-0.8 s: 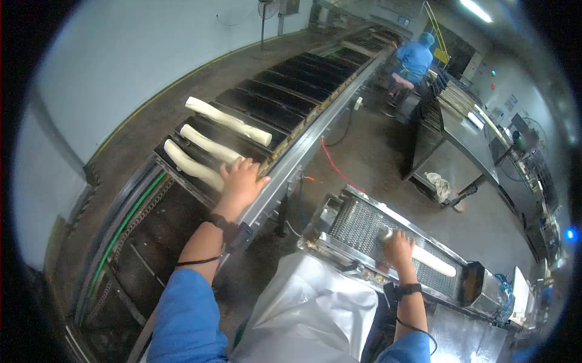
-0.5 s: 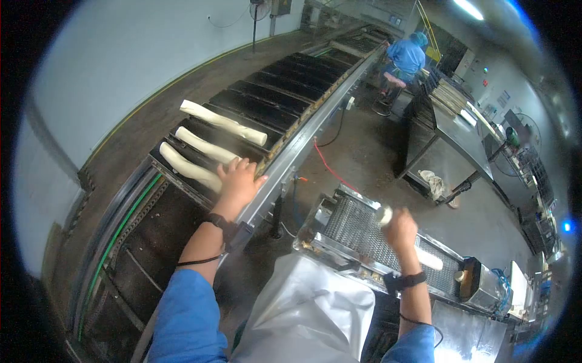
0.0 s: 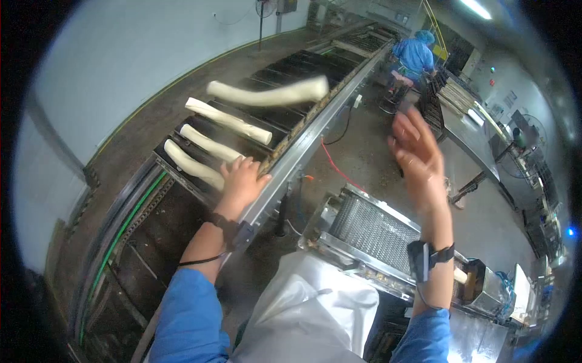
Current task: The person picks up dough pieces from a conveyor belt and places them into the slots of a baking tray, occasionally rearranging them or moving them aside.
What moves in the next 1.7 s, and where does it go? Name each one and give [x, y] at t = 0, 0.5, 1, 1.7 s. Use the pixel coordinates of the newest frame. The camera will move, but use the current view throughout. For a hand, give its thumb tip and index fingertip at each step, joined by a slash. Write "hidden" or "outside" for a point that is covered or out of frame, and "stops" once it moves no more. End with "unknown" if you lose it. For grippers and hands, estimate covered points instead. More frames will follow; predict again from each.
long white dough piece: [268, 96] [231, 111] stops
long white dough piece: [462, 277] [453, 271] [449, 271] [216, 149]
creased white dough piece: [228, 121] [228, 121] [228, 121] [149, 189]
black slotted baking tray: [255, 113] [247, 123] [220, 139] [194, 166]
left hand: [267, 177]/[256, 164] [250, 200]/[239, 183] [227, 232]/[214, 212] [191, 192]/[178, 185]
right hand: [399, 162]/[411, 121] [425, 270]/[430, 255] [428, 260]/[433, 255] [425, 208]/[414, 149]

